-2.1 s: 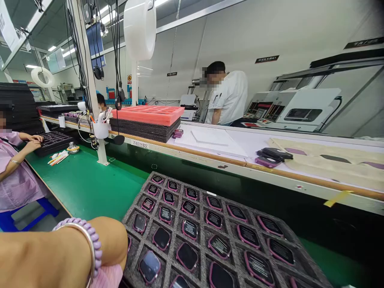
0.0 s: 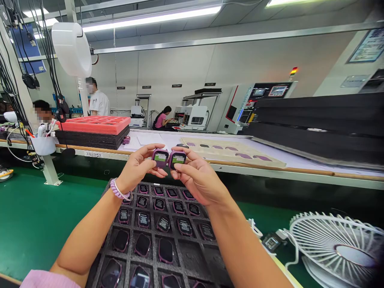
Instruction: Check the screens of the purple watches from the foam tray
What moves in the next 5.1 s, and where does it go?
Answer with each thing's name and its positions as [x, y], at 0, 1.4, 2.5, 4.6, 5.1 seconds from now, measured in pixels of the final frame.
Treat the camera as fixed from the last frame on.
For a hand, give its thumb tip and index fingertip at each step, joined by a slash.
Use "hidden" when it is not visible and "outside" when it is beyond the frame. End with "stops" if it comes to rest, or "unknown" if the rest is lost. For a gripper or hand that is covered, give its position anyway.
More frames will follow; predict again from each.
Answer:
purple smartwatch: [160, 158] [144, 127] [145, 148] hidden hidden
purple smartwatch: [178, 161] [161, 127] [160, 151] hidden hidden
left hand: [158, 163]/[164, 147] [148, 137]/[147, 114] [150, 153]/[148, 137] unknown
right hand: [173, 164]/[173, 150] [162, 139]/[159, 119] [160, 155]/[158, 143] unknown

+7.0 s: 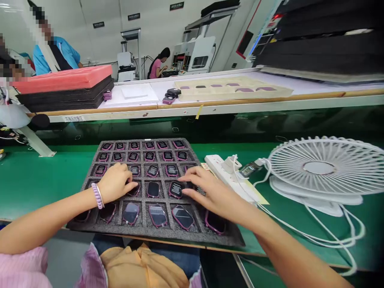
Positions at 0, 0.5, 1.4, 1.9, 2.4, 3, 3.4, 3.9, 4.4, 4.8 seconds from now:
purple smartwatch: [134, 189] [136, 165] [130, 158] stops
purple smartwatch: [154, 190] [152, 177] [143, 163] [141, 161] [138, 160] stops
left hand: [136, 182]/[130, 183] [143, 171]/[138, 163] [134, 163]/[134, 153] stops
right hand: [184, 187]/[176, 182] [148, 178]/[153, 178] [141, 164]/[140, 155] [140, 161]/[138, 153] [138, 161]/[136, 152] stops

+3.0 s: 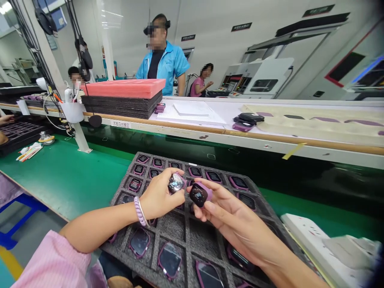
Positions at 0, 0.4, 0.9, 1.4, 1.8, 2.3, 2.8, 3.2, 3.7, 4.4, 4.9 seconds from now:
purple smartwatch: [176, 183] [175, 183] [175, 185] [175, 184] [175, 185] [175, 184] [181, 182] [184, 187] [185, 188] stops
purple smartwatch: [200, 194] [197, 195] [198, 195] [198, 196] [198, 197] [198, 196] [203, 190] [206, 191] [205, 192] [206, 193] [209, 193]
left hand: [182, 192]/[183, 174] [182, 192]/[182, 173] [182, 194]/[183, 174] [183, 194]/[182, 175] [184, 194]/[182, 176] [184, 194]/[182, 176] [183, 182]/[183, 170] [186, 192]/[186, 178] [188, 193]/[188, 179] [187, 194]/[188, 179] [189, 186]/[192, 180]
right hand: [203, 197]/[194, 180] [202, 198]/[193, 182] [202, 197]/[193, 182] [203, 198]/[194, 183] [203, 198]/[194, 183] [203, 196]/[191, 181] [211, 185]/[198, 176] [204, 194]/[199, 180] [204, 195]/[198, 181] [205, 200]/[199, 182] [209, 189]/[201, 182]

